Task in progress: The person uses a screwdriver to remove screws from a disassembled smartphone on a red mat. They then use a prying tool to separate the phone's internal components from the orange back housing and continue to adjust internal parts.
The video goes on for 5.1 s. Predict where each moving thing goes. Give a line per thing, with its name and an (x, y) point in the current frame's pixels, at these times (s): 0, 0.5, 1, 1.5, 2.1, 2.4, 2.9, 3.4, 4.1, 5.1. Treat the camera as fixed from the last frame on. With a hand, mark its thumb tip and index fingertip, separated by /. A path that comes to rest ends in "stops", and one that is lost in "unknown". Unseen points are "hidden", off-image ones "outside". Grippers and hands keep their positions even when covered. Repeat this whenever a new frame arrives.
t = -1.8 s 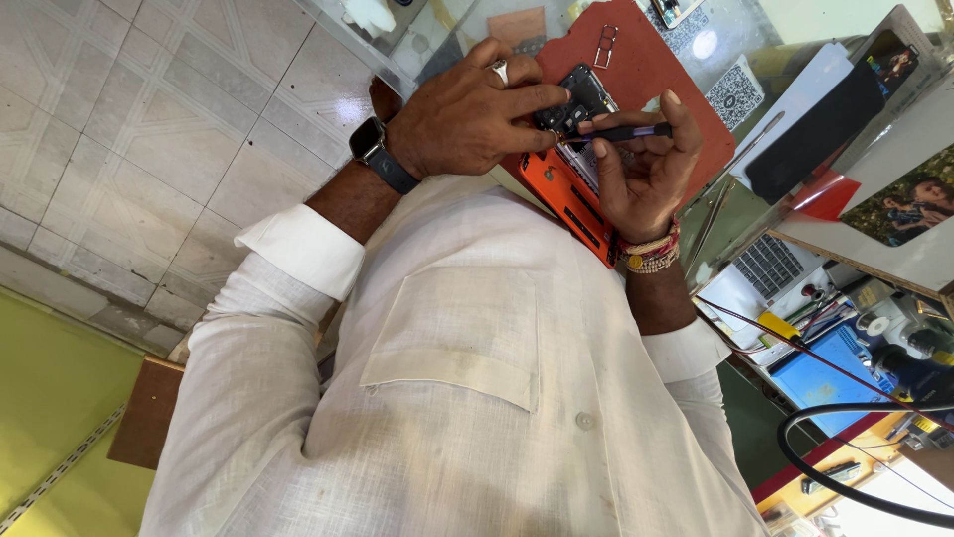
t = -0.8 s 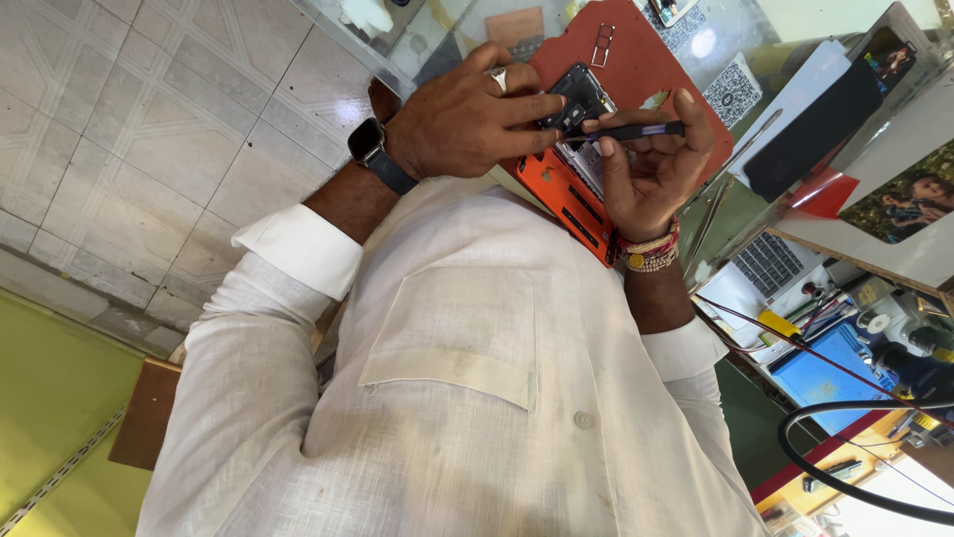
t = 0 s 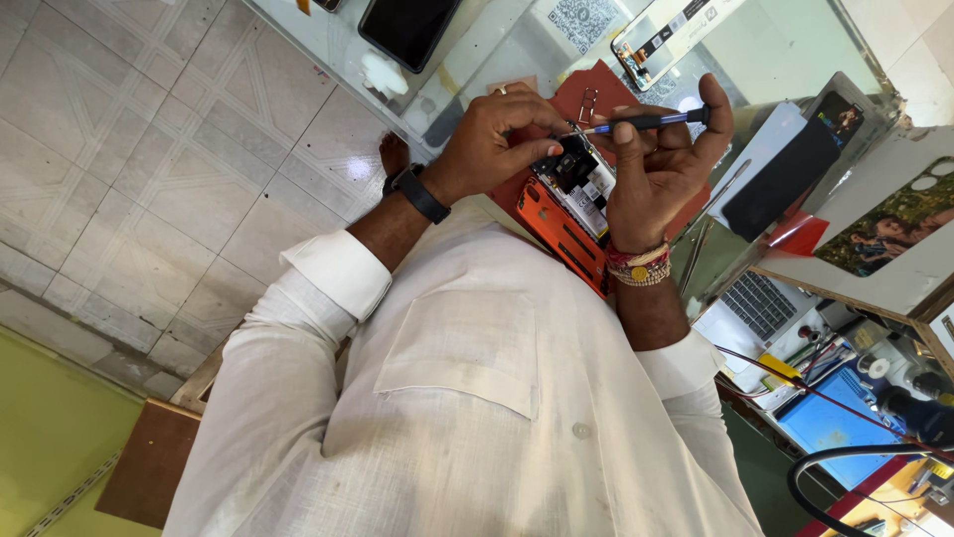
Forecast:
black and blue precision screwdriver: (644, 122) (644, 121) (648, 127) (645, 132) (638, 156) (613, 168) (603, 168) (593, 171) (586, 170) (567, 170)
opened black smartphone body: (581, 176) (582, 174) (582, 173) (581, 173) (579, 148) (580, 146) (582, 144) (580, 142) (564, 139) (563, 157)
left hand: (561, 152)/(564, 133) (560, 143)/(559, 138) (563, 144)/(562, 137) (563, 144)/(562, 138) (515, 167)/(546, 155) (511, 175)/(538, 164) (517, 173)/(545, 163) (515, 170)/(543, 163) (511, 172)/(537, 167) (493, 148)/(513, 139)
right hand: (625, 121)/(710, 80) (621, 121)/(703, 87) (622, 129)/(711, 89) (619, 133)/(706, 98) (626, 156)/(696, 124) (599, 171)/(653, 140) (591, 170)/(636, 142) (582, 169)/(621, 142) (575, 163)/(599, 128) (564, 177)/(573, 156)

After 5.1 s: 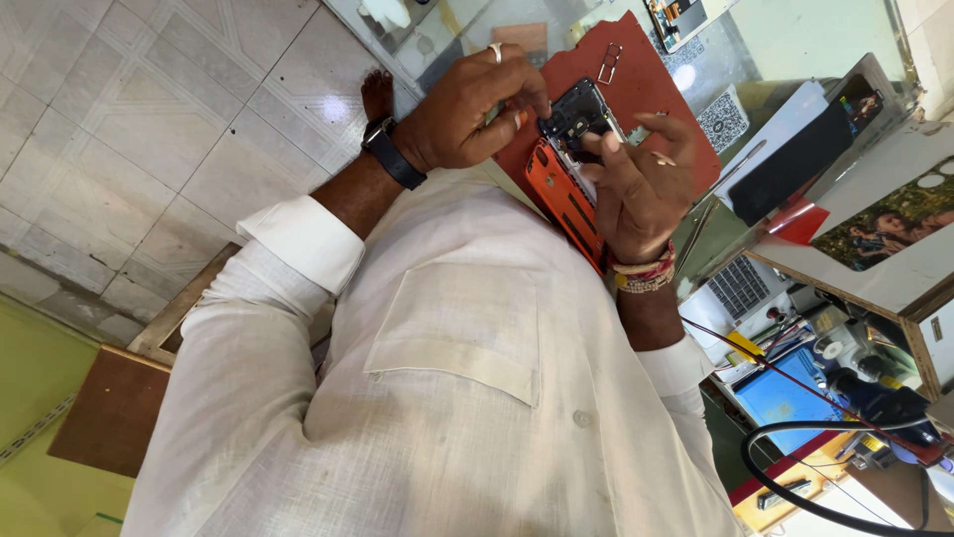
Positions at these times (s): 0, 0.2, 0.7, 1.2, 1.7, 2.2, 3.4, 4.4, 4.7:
black and blue precision screwdriver: (593, 146) (599, 150) (663, 131) (714, 116) (702, 120) (696, 114) (683, 128) stops
opened black smartphone body: (584, 128) (581, 127) (578, 129) (611, 122) stops
orange phone back housing: (565, 201) (565, 201) (565, 201) (576, 188) (576, 182) (583, 185) (577, 182) stops
left hand: (511, 111)/(535, 104) (507, 114)/(535, 104) (510, 122)/(535, 115) (553, 153)/(572, 138) (557, 137)/(569, 122) (553, 139)/(569, 123) (556, 137)/(569, 125) (558, 149)/(564, 135) (559, 151)/(564, 137)
right hand: (587, 153)/(607, 133) (594, 148)/(617, 110) (580, 156)/(601, 133) (729, 126)/(743, 132) (717, 148)/(726, 148) (700, 152)/(702, 151) (701, 154)/(707, 155) (592, 167)/(598, 161) (594, 165)/(600, 163)

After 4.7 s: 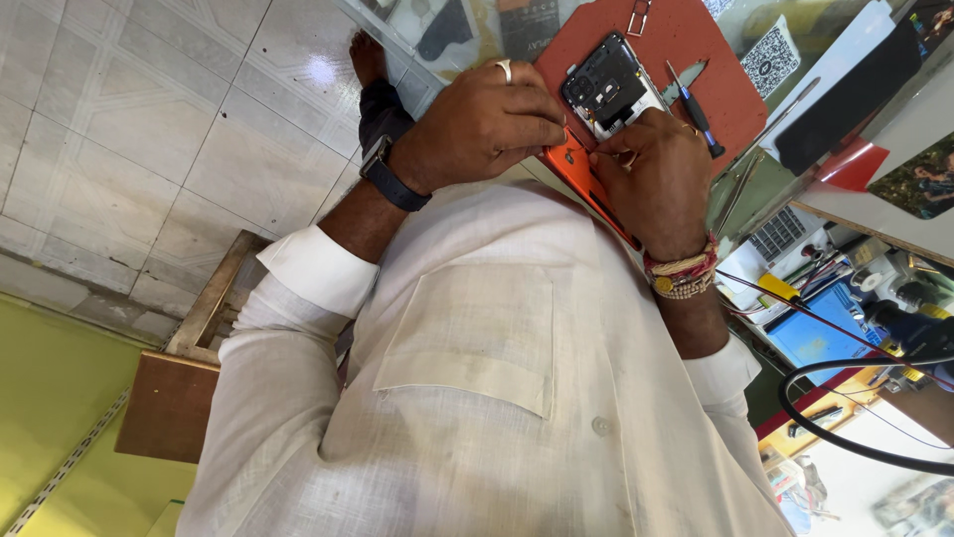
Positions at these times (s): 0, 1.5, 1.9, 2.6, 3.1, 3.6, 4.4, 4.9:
left hand: (556, 154)/(560, 139) (552, 156)/(558, 139) (548, 155)/(553, 140) (549, 155)/(552, 142) (547, 154)/(550, 142) (542, 153)/(545, 142) stops
right hand: (597, 157)/(604, 154) (604, 155)/(607, 147) (657, 162)/(645, 162) (724, 142)/(725, 149) (595, 168)/(584, 153) (618, 146)/(624, 135) (626, 142)/(630, 126) (668, 127)/(678, 137)

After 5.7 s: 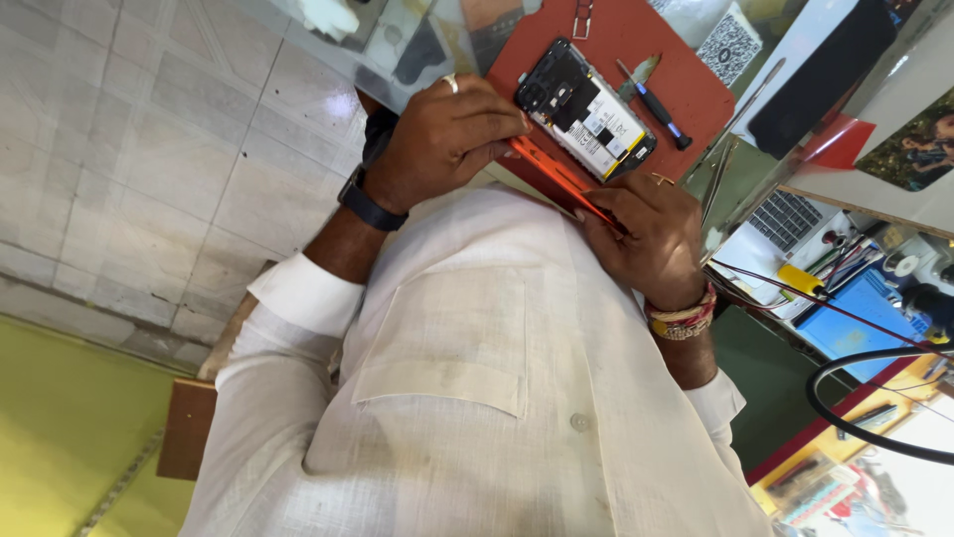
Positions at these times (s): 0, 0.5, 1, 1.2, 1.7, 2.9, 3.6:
opened black smartphone body: (586, 112) (586, 112) (592, 107) (590, 108) (595, 121) (564, 145) (554, 163)
orange phone back housing: (563, 179) (563, 155) (569, 176) (565, 177) (569, 182) (553, 171) (546, 172)
left hand: (515, 152)/(523, 127) (528, 155)/(528, 87) (515, 149)/(530, 118) (517, 151)/(529, 120) (517, 158)/(530, 124) (522, 154)/(514, 104) (521, 154)/(526, 107)
right hand: (578, 212)/(593, 199) (586, 197)/(598, 189) (602, 155)/(645, 104) (590, 164)/(639, 101) (605, 155)/(644, 106) (590, 180)/(589, 160) (580, 210)/(577, 168)

